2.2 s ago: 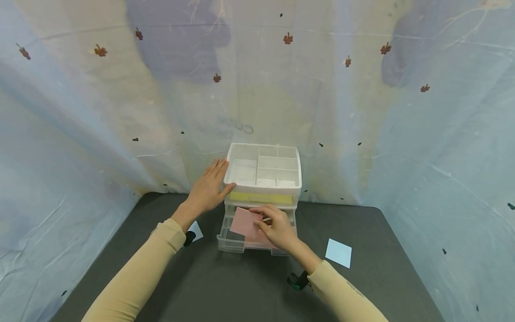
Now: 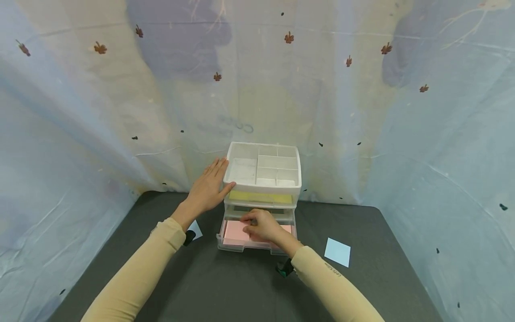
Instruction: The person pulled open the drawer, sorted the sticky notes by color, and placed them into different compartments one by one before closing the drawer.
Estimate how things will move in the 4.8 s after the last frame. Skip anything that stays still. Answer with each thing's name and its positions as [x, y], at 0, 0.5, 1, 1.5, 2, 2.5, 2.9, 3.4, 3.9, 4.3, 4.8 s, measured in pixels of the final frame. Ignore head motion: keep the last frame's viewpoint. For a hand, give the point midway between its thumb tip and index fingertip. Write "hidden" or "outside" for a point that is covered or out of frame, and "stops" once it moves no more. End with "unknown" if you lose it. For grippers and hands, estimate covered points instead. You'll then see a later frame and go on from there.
right hand: [238, 226] [237, 226] [240, 217] [243, 214] [249, 230] [246, 255] [248, 258] [250, 252] [251, 250] stops

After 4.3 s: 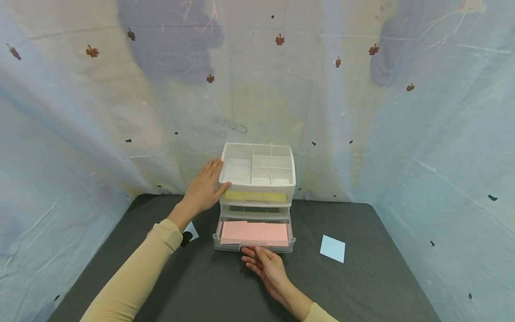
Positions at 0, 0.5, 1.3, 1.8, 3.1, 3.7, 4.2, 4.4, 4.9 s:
clear plastic drawer with pink notes: [254, 237] [254, 236] [254, 228] [255, 222] [255, 210] stops
right hand: [247, 248] [246, 246] [246, 237] [247, 229] [249, 214] [248, 213] [247, 222] [248, 225] [250, 226]

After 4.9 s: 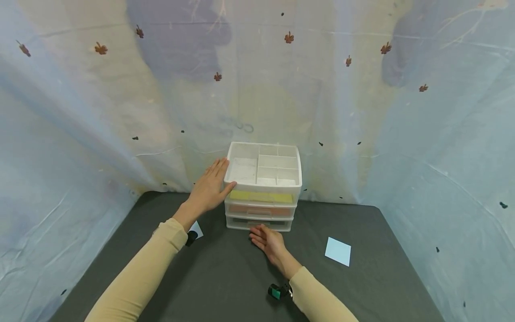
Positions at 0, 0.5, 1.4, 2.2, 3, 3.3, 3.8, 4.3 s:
clear plastic drawer with dividers: [258, 224] [259, 224] [258, 224] [258, 230] [257, 238] [257, 242] [257, 247] [257, 246]
right hand: [255, 227] [257, 226] [257, 227] [255, 236] [253, 249] [254, 254] [254, 260] [254, 260]

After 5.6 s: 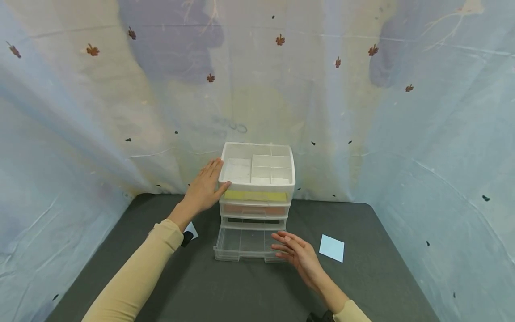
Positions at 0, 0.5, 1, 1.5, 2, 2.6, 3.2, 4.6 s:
light blue sticky note: [332, 248] [332, 248] [332, 248] [332, 248] [332, 248] [331, 247] [330, 248] [321, 238]
right hand: [278, 235] [306, 225] [327, 226] [334, 235] [333, 241] [330, 244] [329, 243] [321, 227]

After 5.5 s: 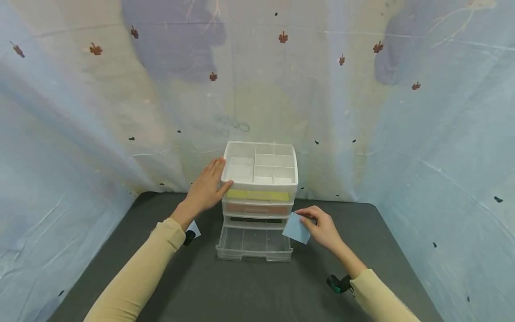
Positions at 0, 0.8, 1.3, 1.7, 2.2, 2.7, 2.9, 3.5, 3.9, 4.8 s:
light blue sticky note: [296, 228] [275, 231] [269, 237] [267, 243] stops
right hand: [296, 216] [270, 220] [263, 228] [260, 234] [260, 237] [261, 235] [261, 235] [262, 238] [261, 237] [263, 203]

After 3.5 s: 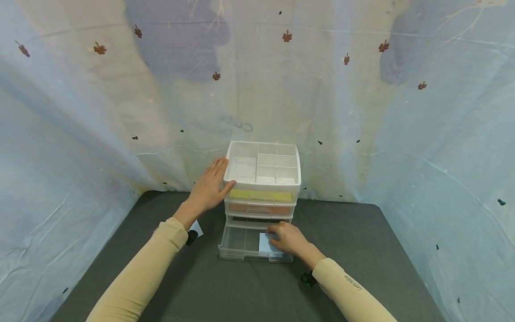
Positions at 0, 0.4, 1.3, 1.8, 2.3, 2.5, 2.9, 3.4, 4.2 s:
right hand: [264, 238] [263, 237] [266, 203] [281, 183] [289, 173] stops

